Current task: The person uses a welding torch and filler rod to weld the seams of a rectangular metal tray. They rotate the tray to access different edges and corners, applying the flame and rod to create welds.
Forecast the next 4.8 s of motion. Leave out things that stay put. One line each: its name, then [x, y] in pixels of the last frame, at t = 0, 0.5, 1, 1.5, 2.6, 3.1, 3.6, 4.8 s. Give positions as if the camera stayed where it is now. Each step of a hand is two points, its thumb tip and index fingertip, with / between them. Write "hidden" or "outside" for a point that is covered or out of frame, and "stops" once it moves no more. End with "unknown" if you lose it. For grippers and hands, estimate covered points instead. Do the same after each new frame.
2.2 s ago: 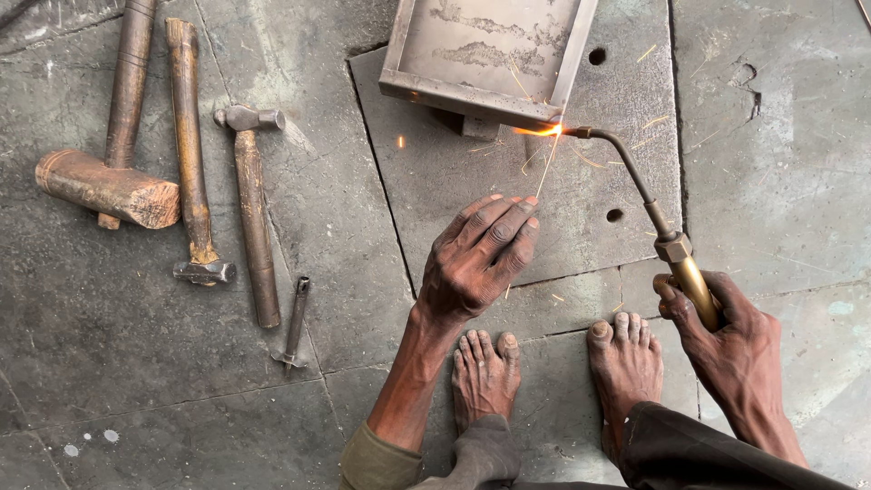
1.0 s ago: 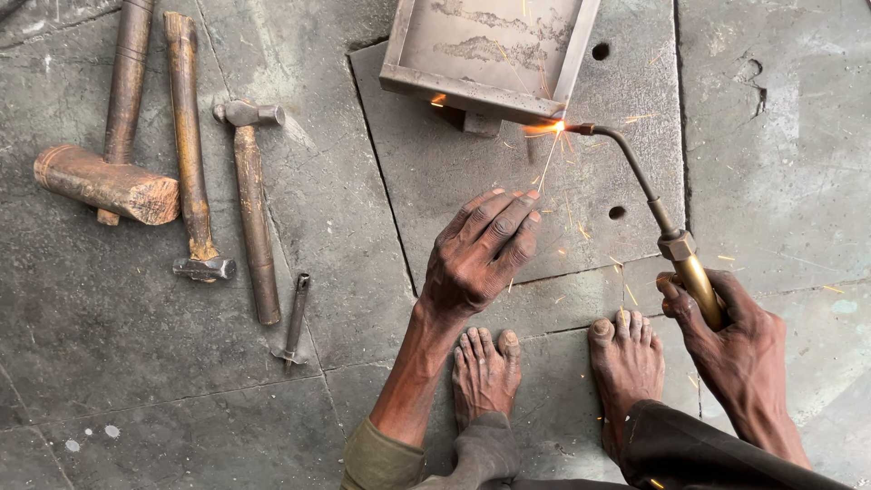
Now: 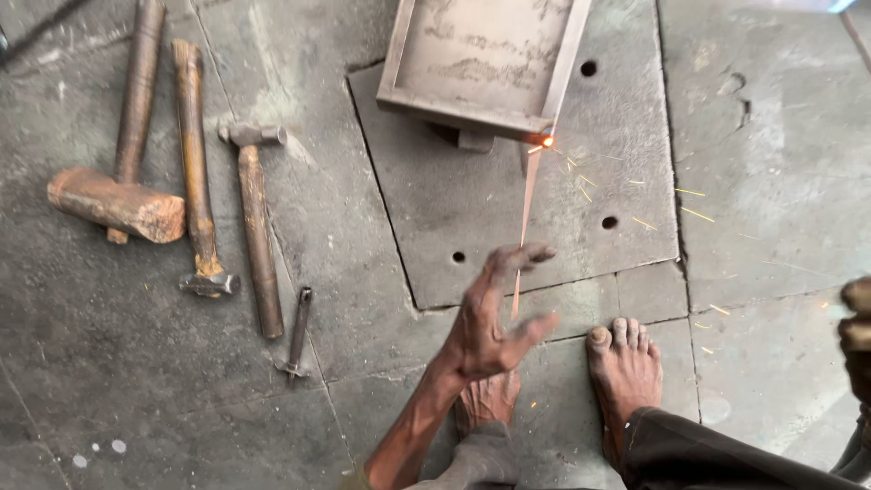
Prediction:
brass welding torch: [857, 310] [666, 241] [663, 230] [663, 227] [703, 224] [675, 225] stops
thin filler rod: [524, 231] [545, 232] [533, 215] [540, 218] [552, 202] stops
left hand: [537, 305]/[534, 258] [537, 267]/[549, 263] [549, 256]/[548, 250] [553, 255]/[550, 248] [564, 235]/[558, 228] stops
right hand: [609, 326]/[619, 312] [673, 321]/[700, 304] [672, 312]/[698, 292] [672, 307]/[699, 290] [708, 307]/[728, 278] [685, 307]/[712, 285] [683, 308]/[712, 287] [681, 309]/[708, 291]

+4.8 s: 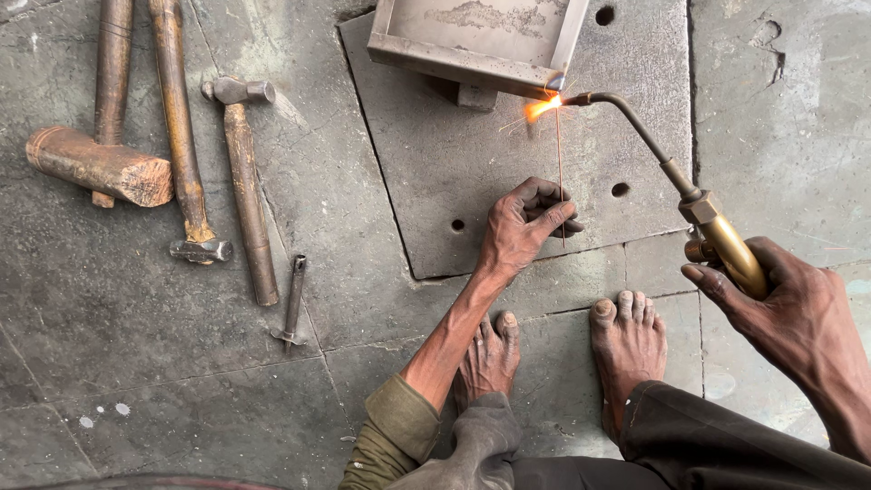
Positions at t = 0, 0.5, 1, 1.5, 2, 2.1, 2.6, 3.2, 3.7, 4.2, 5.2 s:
brass welding torch: [691, 195] [689, 194] [828, 146] [700, 160] [694, 156] [693, 159] [694, 159] [691, 164] [691, 164] [694, 159] [696, 157]
thin filler rod: [561, 176] [561, 178] [582, 249] [478, 14] [476, 19] [475, 15] [479, 11] [485, 13] [483, 10] [483, 11] [475, 13]
left hand: [571, 210]/[566, 202] [570, 211]/[565, 203] [553, 251]/[571, 234] [484, 27]/[483, 6] [480, 21]/[472, 12] [479, 19]/[471, 11] [487, 18]/[476, 14] [496, 20]/[481, 11] [490, 13]/[478, 5] [491, 15]/[477, 7] [485, 21]/[469, 14]
right hand: [695, 286]/[727, 266] [692, 284]/[724, 265] [666, 283]/[677, 267] [605, 315]/[621, 311] [698, 219]/[692, 202] [737, 212]/[726, 196] [736, 212]/[723, 197] [730, 214]/[720, 201] [729, 215]/[721, 202] [728, 215]/[720, 202] [729, 223]/[721, 210]

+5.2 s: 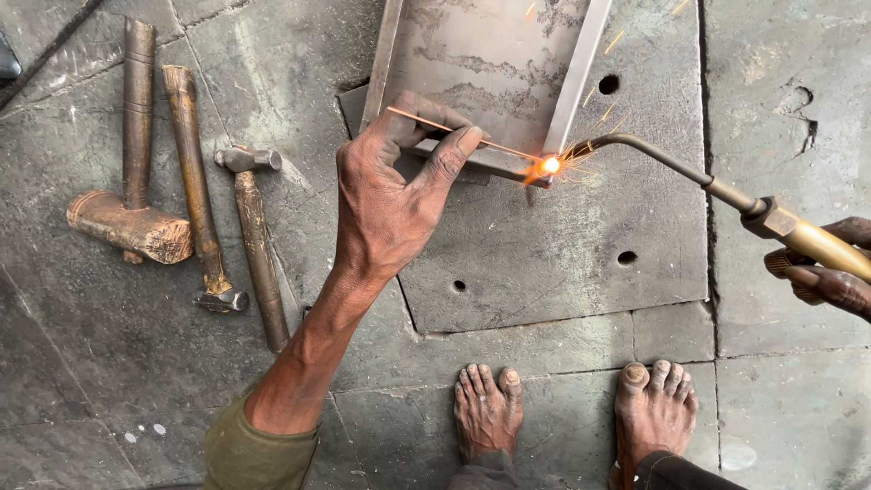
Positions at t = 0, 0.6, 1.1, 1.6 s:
right hand: [786, 292]/[781, 271] [784, 283]/[781, 263] [785, 270]/[780, 252] [778, 273]/[773, 252]

